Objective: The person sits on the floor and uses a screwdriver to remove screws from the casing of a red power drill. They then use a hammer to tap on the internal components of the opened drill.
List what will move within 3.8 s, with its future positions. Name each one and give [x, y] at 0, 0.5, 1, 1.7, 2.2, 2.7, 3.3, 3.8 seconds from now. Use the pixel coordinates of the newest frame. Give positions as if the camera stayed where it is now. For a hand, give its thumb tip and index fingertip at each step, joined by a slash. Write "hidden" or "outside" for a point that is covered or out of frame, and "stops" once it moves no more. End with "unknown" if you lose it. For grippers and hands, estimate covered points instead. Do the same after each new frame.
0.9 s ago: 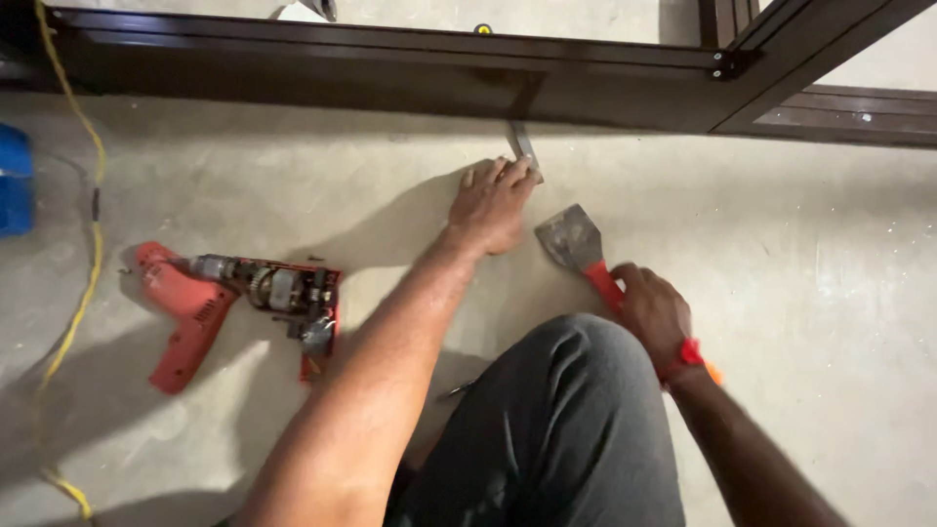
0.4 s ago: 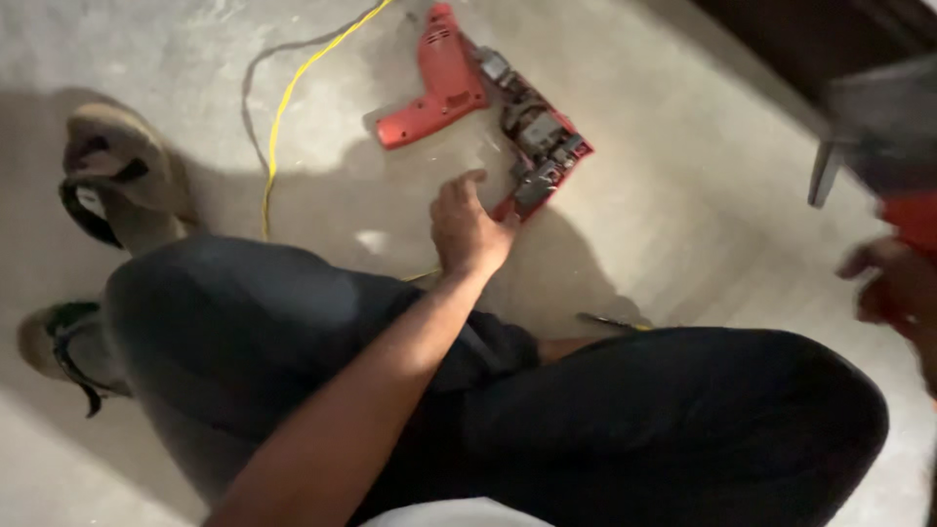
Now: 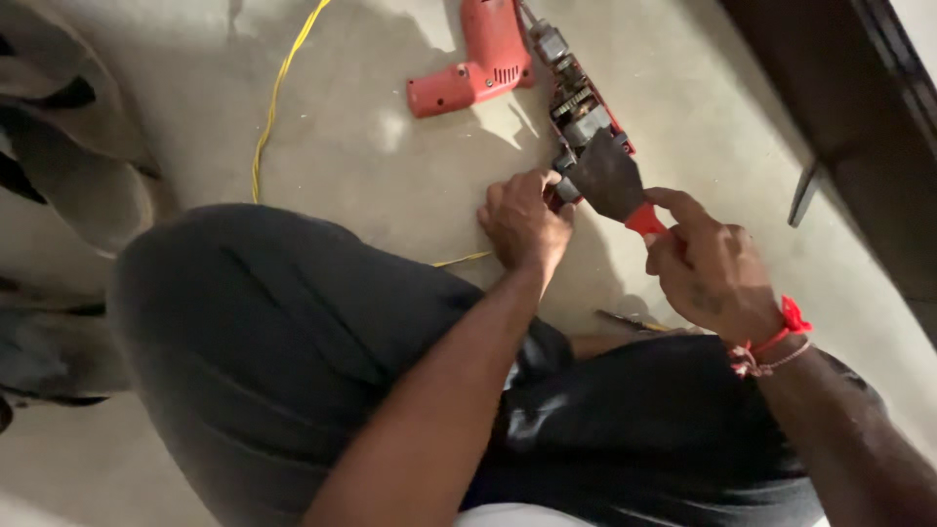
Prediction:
red-handled metal scraper: [630, 202] [620, 205] [617, 200] [633, 162] [649, 215] [638, 216] [638, 223] [654, 171]
left hand: [570, 206]/[552, 178] [577, 208]/[563, 181] [573, 200]/[566, 189] [583, 198]/[576, 186] [582, 204]/[573, 183] [581, 195]/[574, 183] [579, 226]/[579, 204] [597, 212]/[585, 203]
right hand: [659, 237]/[650, 196] [646, 239]/[638, 197] [643, 228]/[628, 195] [702, 159]/[608, 152] [679, 250]/[668, 204] [669, 250]/[653, 202] [694, 265]/[651, 220] [723, 185]/[641, 175]

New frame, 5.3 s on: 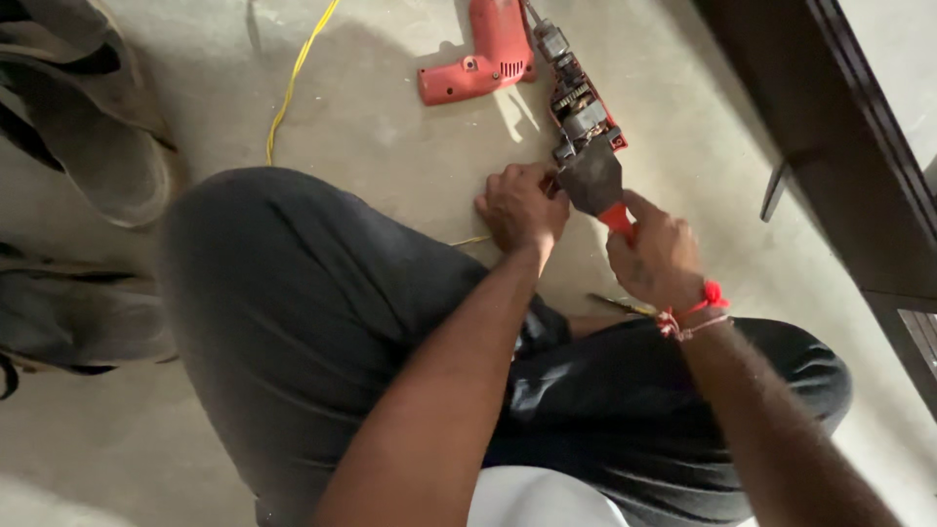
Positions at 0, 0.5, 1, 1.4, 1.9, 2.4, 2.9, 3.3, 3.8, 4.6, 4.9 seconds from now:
red-handled metal scraper: [606, 202] [610, 172] [645, 147] [611, 210] [610, 215] [613, 195] [594, 178] [621, 164] [656, 168] [672, 205] [672, 205]
right hand: [616, 233]/[613, 194] [665, 178]/[614, 165] [659, 191]/[642, 164] [621, 238]/[620, 201] [621, 240]/[614, 211] [620, 217]/[607, 204] [667, 217]/[603, 167] [701, 173]/[631, 156] [648, 178]/[661, 143] [565, 198]/[619, 125] [564, 197]/[619, 127]

